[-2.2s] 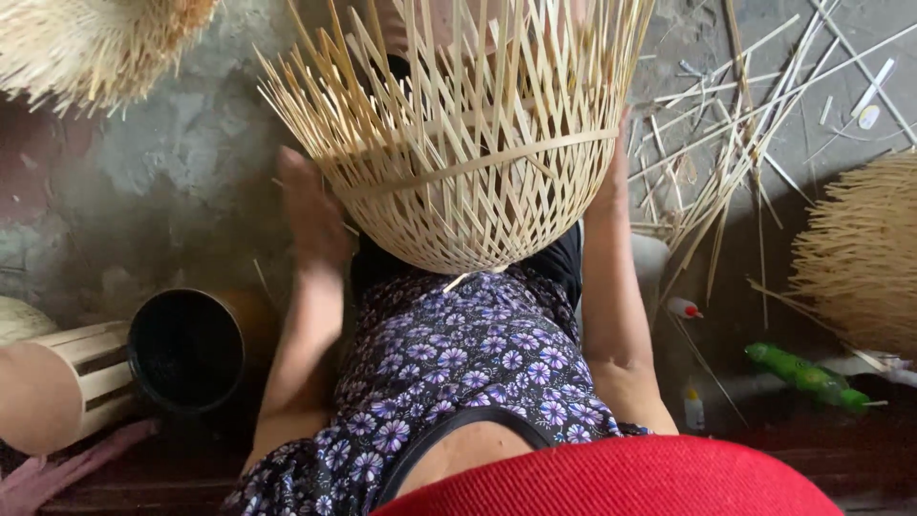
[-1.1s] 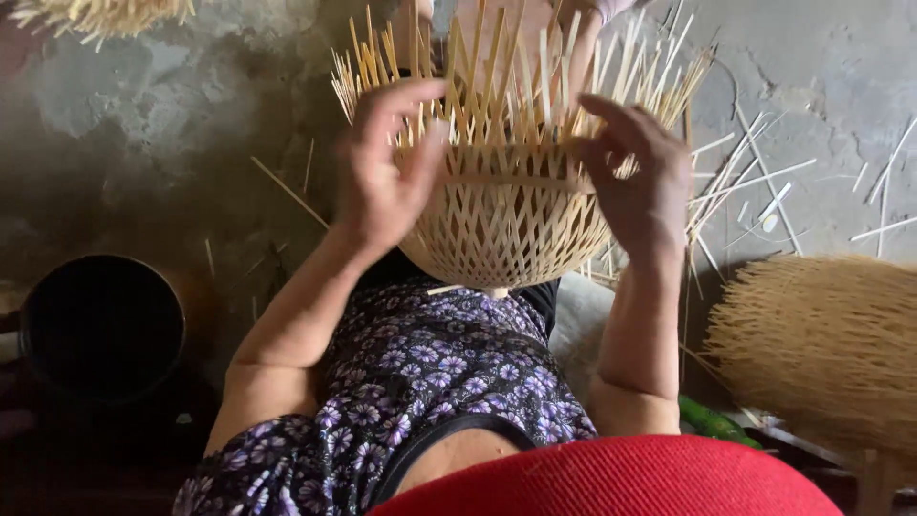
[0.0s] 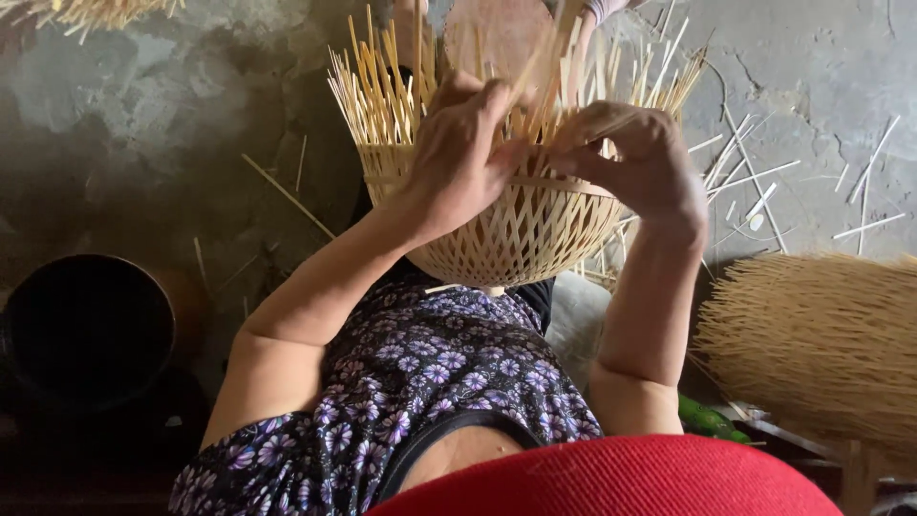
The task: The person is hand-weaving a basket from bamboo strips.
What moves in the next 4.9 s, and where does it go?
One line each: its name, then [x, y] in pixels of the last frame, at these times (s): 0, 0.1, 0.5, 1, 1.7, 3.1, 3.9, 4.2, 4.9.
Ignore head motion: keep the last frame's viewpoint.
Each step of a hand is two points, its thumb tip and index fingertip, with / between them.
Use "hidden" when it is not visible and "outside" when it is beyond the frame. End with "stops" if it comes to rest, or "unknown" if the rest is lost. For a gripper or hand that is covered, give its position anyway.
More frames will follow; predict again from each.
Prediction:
unfinished woven bamboo basket: [504, 175] [503, 174] [505, 172] [516, 175] [533, 168] [494, 189] [493, 175] [495, 172] [502, 174]
left hand: [529, 133]/[524, 77] [538, 138]/[524, 108] [532, 138]/[533, 117] [547, 137]/[552, 139] [577, 129]/[594, 45] [362, 159]/[382, 155] [513, 163]/[509, 101] [515, 167]/[507, 148] [516, 161]/[515, 109]
right hand: [560, 149]/[568, 142] [565, 149]/[570, 140] [577, 150]/[585, 142] [582, 124]/[586, 104] [598, 146]/[612, 136] [653, 178]/[626, 165] [519, 189]/[536, 177] [535, 170]/[545, 164] [544, 180]/[552, 169]

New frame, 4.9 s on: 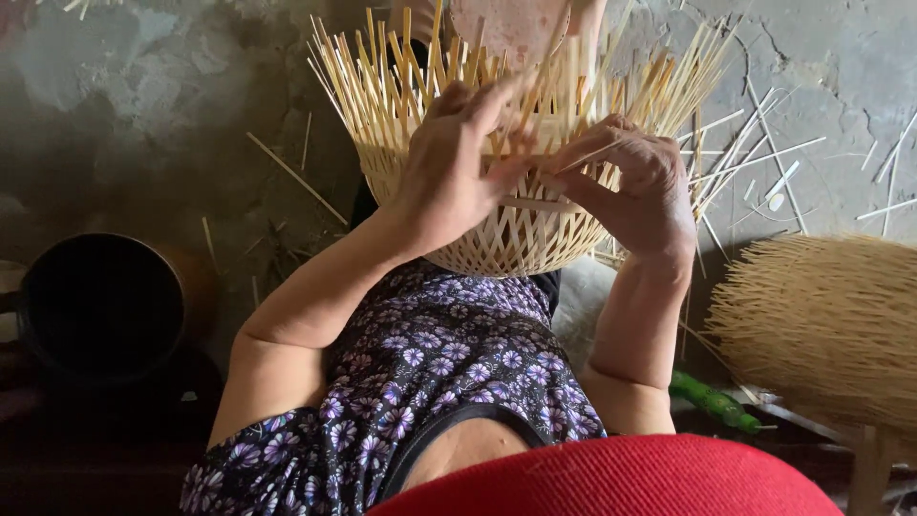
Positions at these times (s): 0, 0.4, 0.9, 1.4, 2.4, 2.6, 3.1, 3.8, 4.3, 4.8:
unfinished woven bamboo basket: [504, 169] [508, 163] [513, 163] [513, 162] [481, 166] [484, 177] [512, 154] [516, 155] [522, 155] [509, 156]
left hand: [521, 152]/[520, 97] [545, 141]/[547, 115] [557, 162]/[554, 146] [554, 153]/[541, 114] [329, 145]/[360, 142] [364, 147]/[376, 129] [372, 136]/[373, 127] [554, 146]/[544, 119] [537, 133]/[544, 82] [517, 111]/[518, 47]
right hand: [551, 174]/[559, 162] [608, 140]/[621, 123] [586, 154]/[598, 159] [586, 165]/[596, 158] [618, 155]/[595, 132] [637, 162]/[613, 132] [682, 149]/[667, 136] [574, 134]/[592, 93] [567, 129]/[578, 121] [535, 129]/[549, 102]

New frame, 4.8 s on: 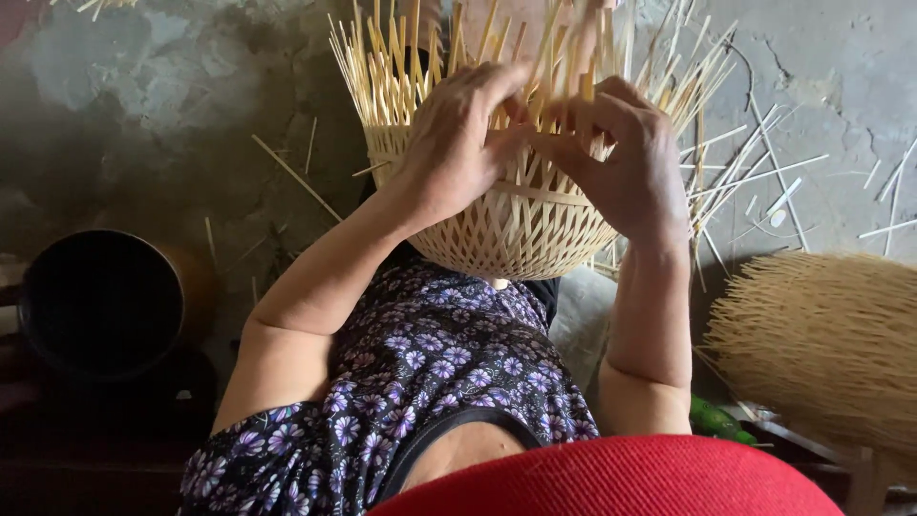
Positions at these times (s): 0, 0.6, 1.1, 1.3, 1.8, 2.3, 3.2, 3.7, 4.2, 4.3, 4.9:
unfinished woven bamboo basket: [516, 165] [516, 159] [520, 161] [521, 161] [520, 159] [519, 157] [514, 160] [520, 156] [513, 165] [510, 163] [521, 136]
left hand: [525, 121]/[528, 59] [541, 121]/[552, 75] [559, 142]/[545, 103] [554, 117]/[559, 119] [574, 124]/[574, 120] [595, 170]/[583, 142] [567, 148]/[569, 100] [573, 115]/[588, 113] [557, 140]/[563, 114] [552, 141]/[553, 122] [318, 121]/[255, 84]
right hand: [542, 139]/[556, 113] [585, 144]/[591, 129] [573, 137]/[585, 116] [607, 122]/[599, 110] [618, 117]/[611, 108] [614, 113]/[630, 88] [579, 147]/[592, 141] [591, 125]/[600, 123] [683, 159]/[686, 162] [664, 169]/[664, 171] [624, 260]/[631, 258]

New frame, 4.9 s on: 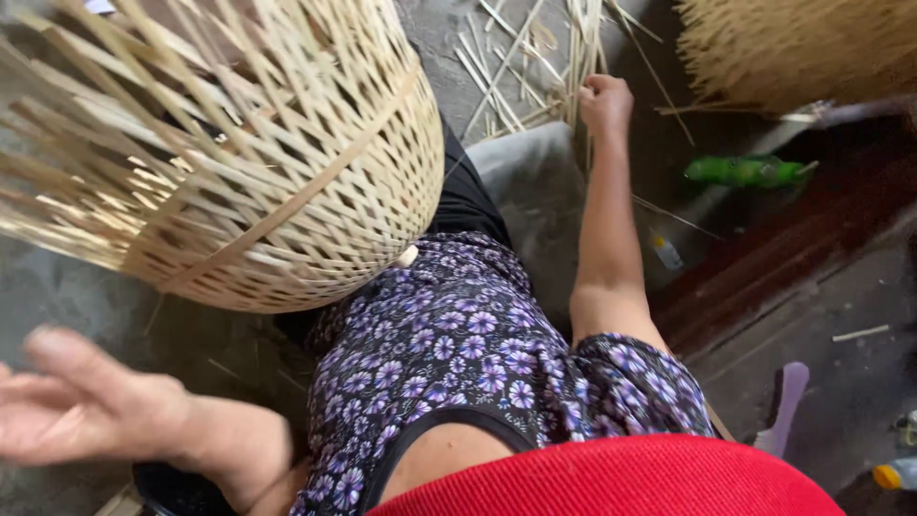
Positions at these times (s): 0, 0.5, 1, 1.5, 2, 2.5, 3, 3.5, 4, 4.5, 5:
unfinished woven bamboo basket: [258, 158] [258, 158] [258, 158] [258, 158] [258, 158] [258, 158] [258, 158] [258, 158] [289, 212] [310, 202] [306, 198]
flat pale bamboo strip: hidden hidden [612, 76] [641, 71] [601, 32] hidden hidden hidden hidden hidden hidden
long thin bamboo strip: hidden hidden hidden hidden hidden hidden hidden [622, 27] [384, 190] [427, 145] [387, 90]
left hand: [50, 341]/outside [44, 356]/[53, 368] [55, 334]/[43, 354] [69, 330]/[39, 331] [71, 327]/[43, 324] [62, 319]/[36, 315] [82, 317]/[52, 313] [139, 289]/[120, 294] [214, 206]/[93, 186] [255, 192]/[205, 200] [271, 200]/[242, 192]
right hand: [586, 90]/[592, 80] [574, 118]/[582, 123] [612, 115]/[612, 88] [739, 188]/[665, 109] [583, 80]/[577, 43] [511, 106]/[512, 101] [498, 101]/[503, 100] [582, 23]/[575, 2] [313, 157]/[298, 169] [325, 119]/[309, 125] [319, 77]/[312, 83]

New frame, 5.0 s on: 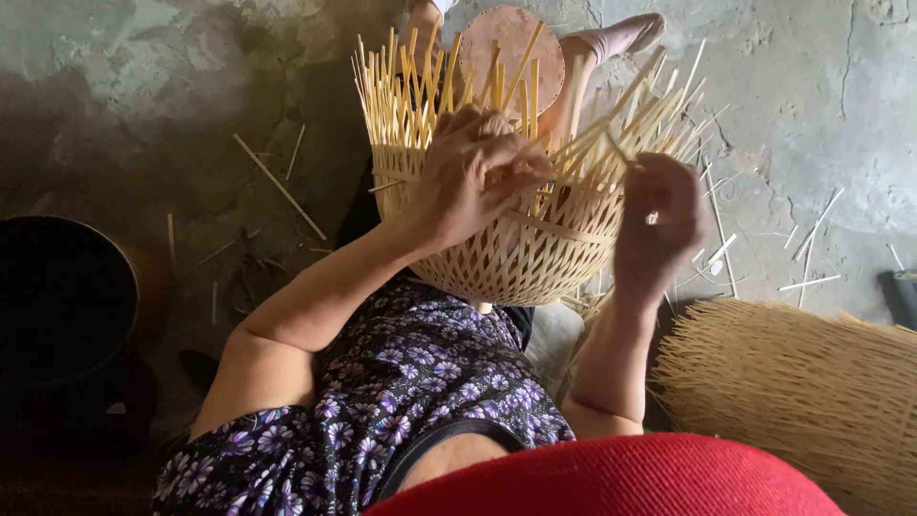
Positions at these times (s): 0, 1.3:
long thin bamboo strip: [662, 208] [621, 192]
left hand: [544, 183]/[535, 164] [512, 172]/[495, 141]
right hand: [629, 168]/[630, 169] [612, 193]/[620, 188]

